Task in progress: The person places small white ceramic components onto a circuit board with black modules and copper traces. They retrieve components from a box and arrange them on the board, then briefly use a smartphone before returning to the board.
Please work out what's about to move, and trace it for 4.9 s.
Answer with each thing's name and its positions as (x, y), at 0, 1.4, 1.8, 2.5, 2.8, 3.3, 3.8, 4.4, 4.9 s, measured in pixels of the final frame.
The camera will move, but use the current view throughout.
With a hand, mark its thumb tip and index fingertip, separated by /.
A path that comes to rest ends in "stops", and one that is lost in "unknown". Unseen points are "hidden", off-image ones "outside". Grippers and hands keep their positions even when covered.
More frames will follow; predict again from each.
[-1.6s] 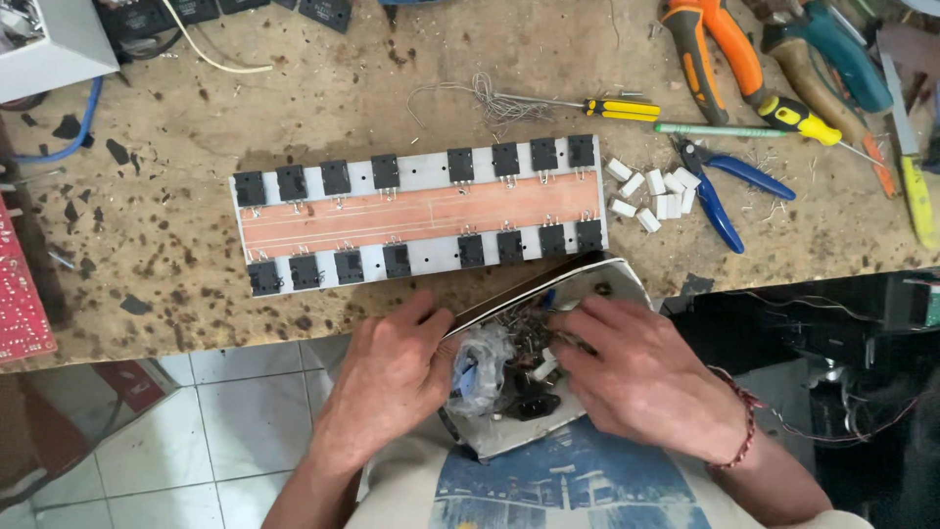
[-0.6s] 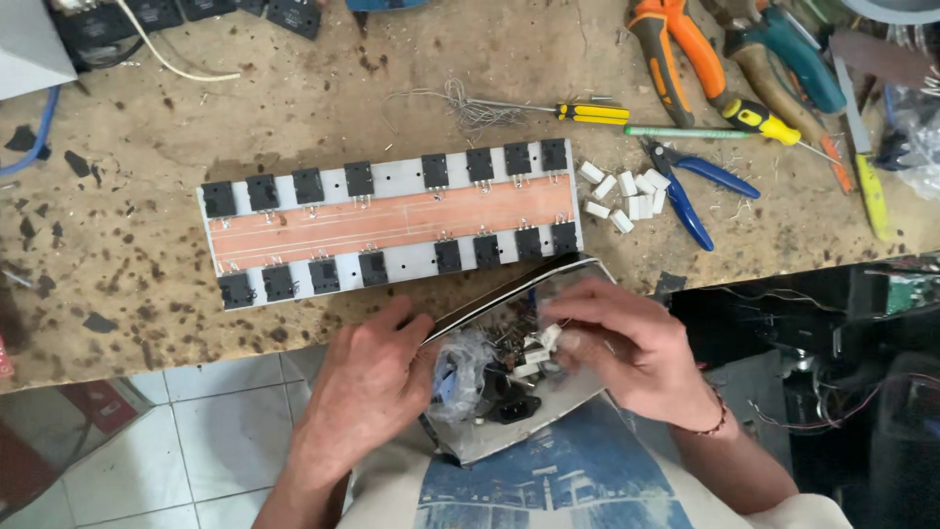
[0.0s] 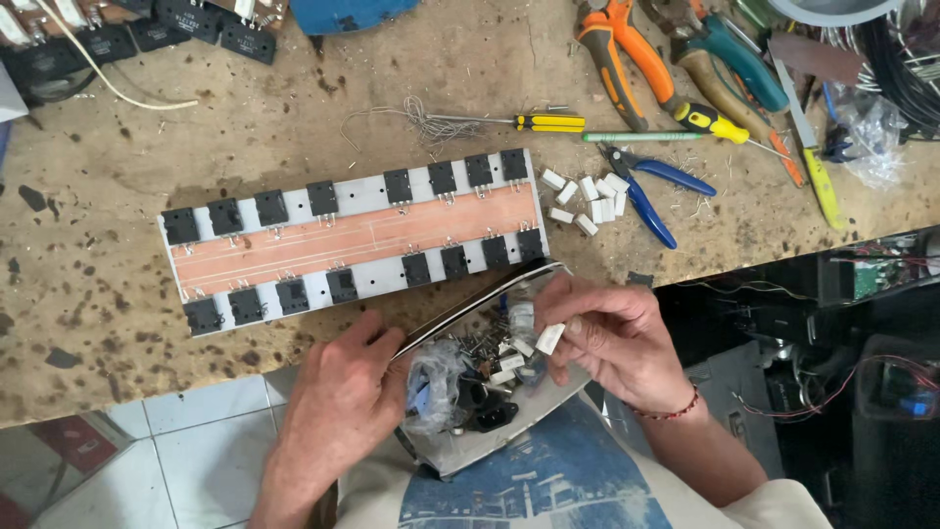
white ceramic resistor: (551, 338) (599, 177) (570, 168) stops
white ceramic resistor: hidden hidden hidden hidden (507, 357) (514, 337) (516, 343) (524, 333) hidden
right hand: (567, 330)/(544, 323) (626, 183)/(622, 165) (536, 349)/(521, 354) (514, 363)/(519, 365) (510, 368)/(513, 357) (519, 352)/(497, 318) (517, 363)/(499, 331) (534, 318)/(522, 271) (535, 332)/(542, 346)

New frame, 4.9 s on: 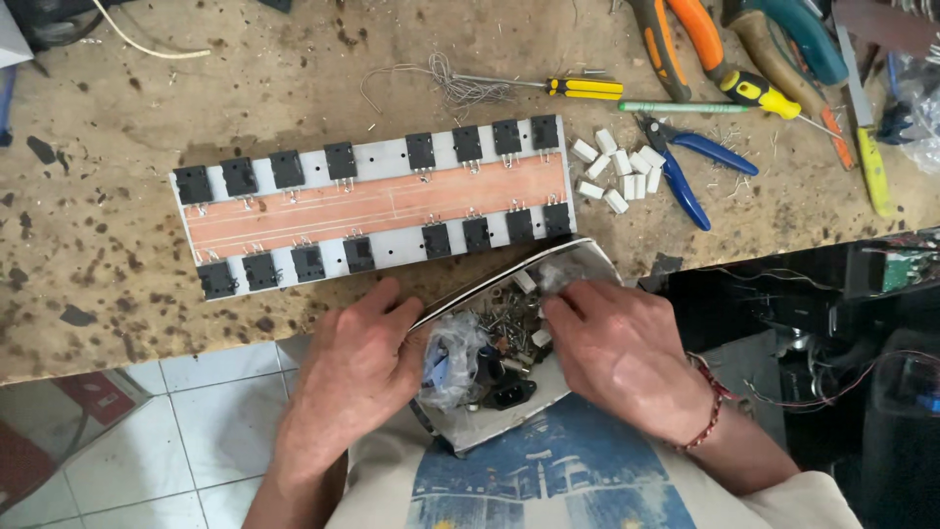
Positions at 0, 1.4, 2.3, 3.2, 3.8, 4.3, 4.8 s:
small cardboard parts box: (508, 345) (505, 344) (477, 365) (67, 60) (86, 107) (73, 117) (48, 129)
white ceramic resistor: hidden (579, 307) (655, 177) (633, 203) (647, 198) (640, 198) (665, 203)
left hand: (424, 328)/(409, 330) (426, 326)/(414, 325) (362, 340)/(372, 348) outside outside outside outside
right hand: (561, 313)/(568, 328) (588, 320)/(573, 280) (673, 185)/(672, 182) (644, 211)/(650, 217) (662, 209)/(669, 210) (652, 209)/(655, 204) (681, 216)/(689, 190)

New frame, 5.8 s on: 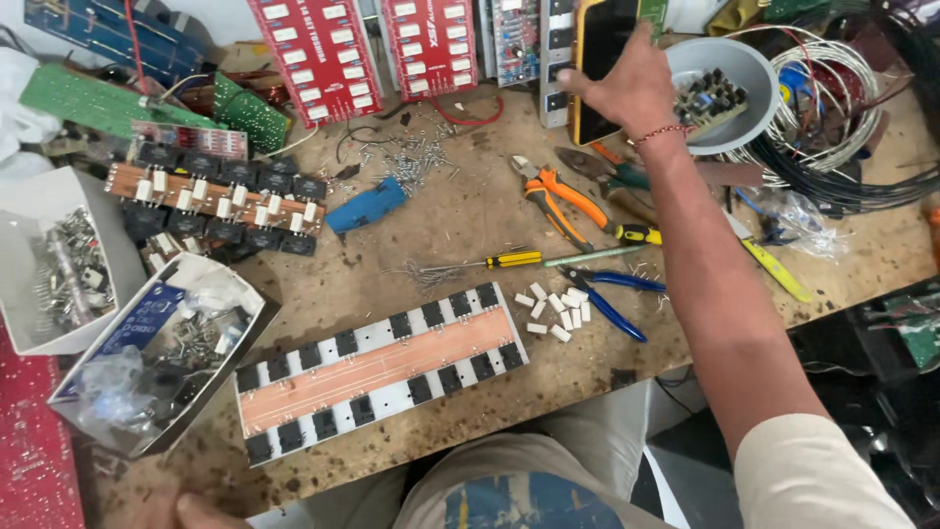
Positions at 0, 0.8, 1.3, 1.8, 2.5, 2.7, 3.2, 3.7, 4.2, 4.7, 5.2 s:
copper board with black transistors and white resistors: (558, 44) (558, 44) (572, 12) (575, 10) (396, 162) (382, 203) (377, 208) (384, 213) stops
smartphone in a yellow case: (605, 66) (469, 58) stops
left hand: (179, 490)/(171, 478) (210, 489)/(205, 475) unknown
right hand: (564, 74)/(645, 29) (432, 62)/(498, 32) (532, 4)/outside (525, 34)/outside (457, 202)/(410, 104) (426, 249)/(389, 149) (421, 255)/(374, 160) (411, 271)/(364, 164) (445, 182)/(437, 106) (565, 267)/(571, 253) (568, 282)/(566, 269)

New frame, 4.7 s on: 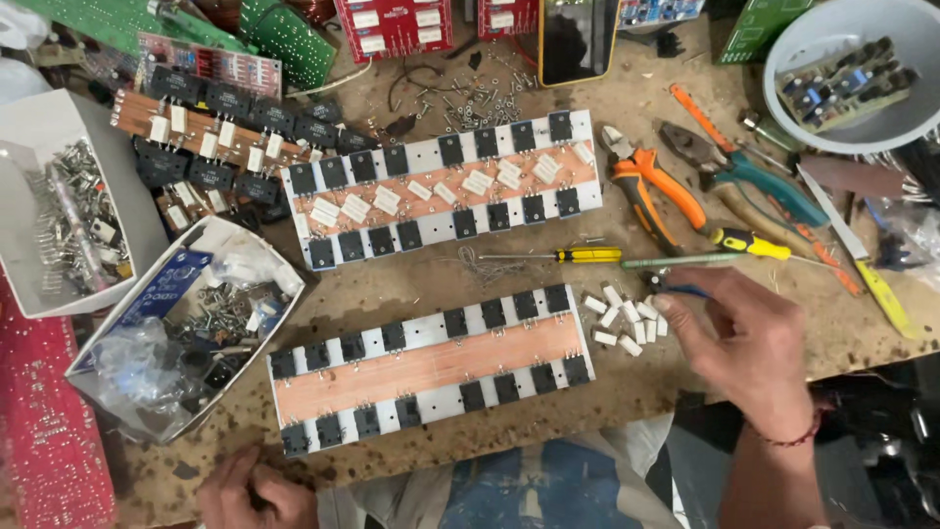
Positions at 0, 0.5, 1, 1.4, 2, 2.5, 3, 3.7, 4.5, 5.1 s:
smartphone in a yellow case: (579, 26) (579, 26) (579, 26) (579, 26) (581, 34) (602, 59) (453, 219) (509, 310) (504, 345) (517, 366)
left hand: (239, 470)/(253, 448) (238, 463)/(218, 407) (303, 191)/(298, 196) (314, 170)/(305, 193) (273, 237)/(252, 187) (383, 338)/(398, 286) (376, 207)/(504, 178) (446, 291)/(529, 287) (431, 303)/(556, 303) (450, 323)/(550, 344)
right hand: (660, 299)/(668, 281) (654, 311)/(651, 292) (643, 242)/(635, 222) (601, 198)/(591, 191) (522, 46)/(605, 15) (601, 123)/(652, 58) (581, 392)/(558, 338) (572, 312)/(559, 259) (582, 393)/(532, 363) (552, 357)/(536, 301)

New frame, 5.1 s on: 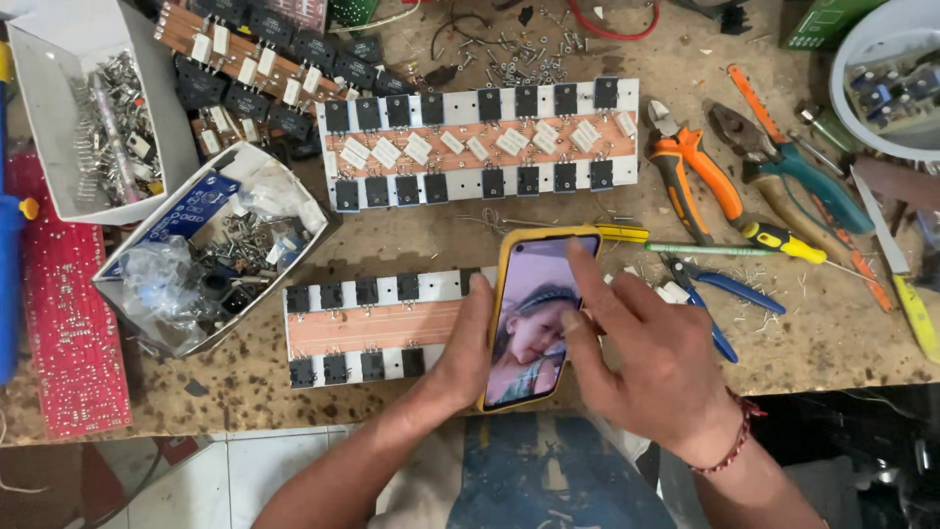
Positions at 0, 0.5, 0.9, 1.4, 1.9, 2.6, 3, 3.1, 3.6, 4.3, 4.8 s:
copper board with black transistors and white resistors: (479, 144) (479, 144) (479, 144) (479, 144) (479, 144) (485, 137) (488, 116) (495, 99) (491, 174) (420, 375) (415, 394)
smartphone in a yellow case: (538, 319) (533, 305) (538, 307) (623, 282) (713, 235) (717, 276) (717, 277) (722, 284) (722, 283) (645, 388) (639, 400)
left hand: (473, 274)/(569, 311) (466, 253)/(576, 277) (473, 255)/(583, 283) (587, 275)/(659, 256) (527, 405)/(543, 368) (477, 227)/(529, 83) (507, 194)/(519, 60) (528, 172)/(513, 54) (480, 224)/(496, 98) (418, 426)/(440, 303) (412, 449)/(428, 328)
right hand: (570, 322)/(563, 262) (576, 345)/(549, 301) (551, 354)/(518, 317) (570, 399)/(657, 272) (699, 301)/(773, 220) (714, 314)/(754, 259) (711, 317)/(765, 262) (705, 314)/(793, 252) (673, 322)/(788, 258) (645, 414)/(708, 338) (645, 419)/(699, 346)

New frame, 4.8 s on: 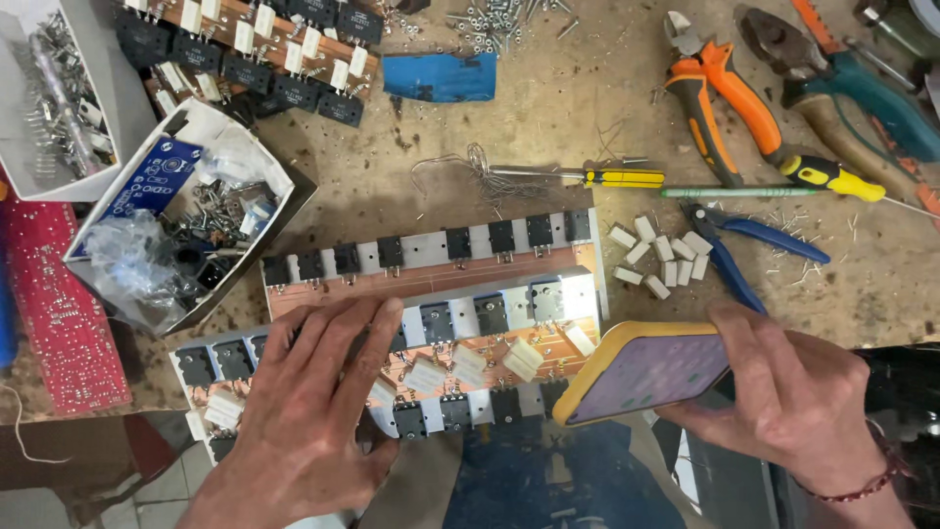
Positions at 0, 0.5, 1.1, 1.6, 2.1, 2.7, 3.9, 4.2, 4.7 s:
copper board with black transistors only: (432, 275) (432, 275) (432, 275) (432, 275) (432, 275) (432, 275) (410, 299) (415, 321) (375, 302)
copper board with black transistors and white resistors: (385, 378) (390, 371) (468, 0) hidden hidden outside stops
smartphone in a yellow case: (646, 373) (649, 370) (774, 343) (769, 334) (678, 341) (681, 326) (724, 341) stops
left hand: (395, 431)/(393, 305) (390, 419)/(395, 297) (460, 100)/outside unknown
right hand: (655, 391)/(718, 309) (660, 383)/(725, 311) (722, 388)/(862, 313) (717, 371)/(850, 308) (685, 392)/(746, 299) (674, 375)/(742, 282) (706, 384)/(787, 321) (703, 389)/(795, 323) (703, 374)/(789, 316)

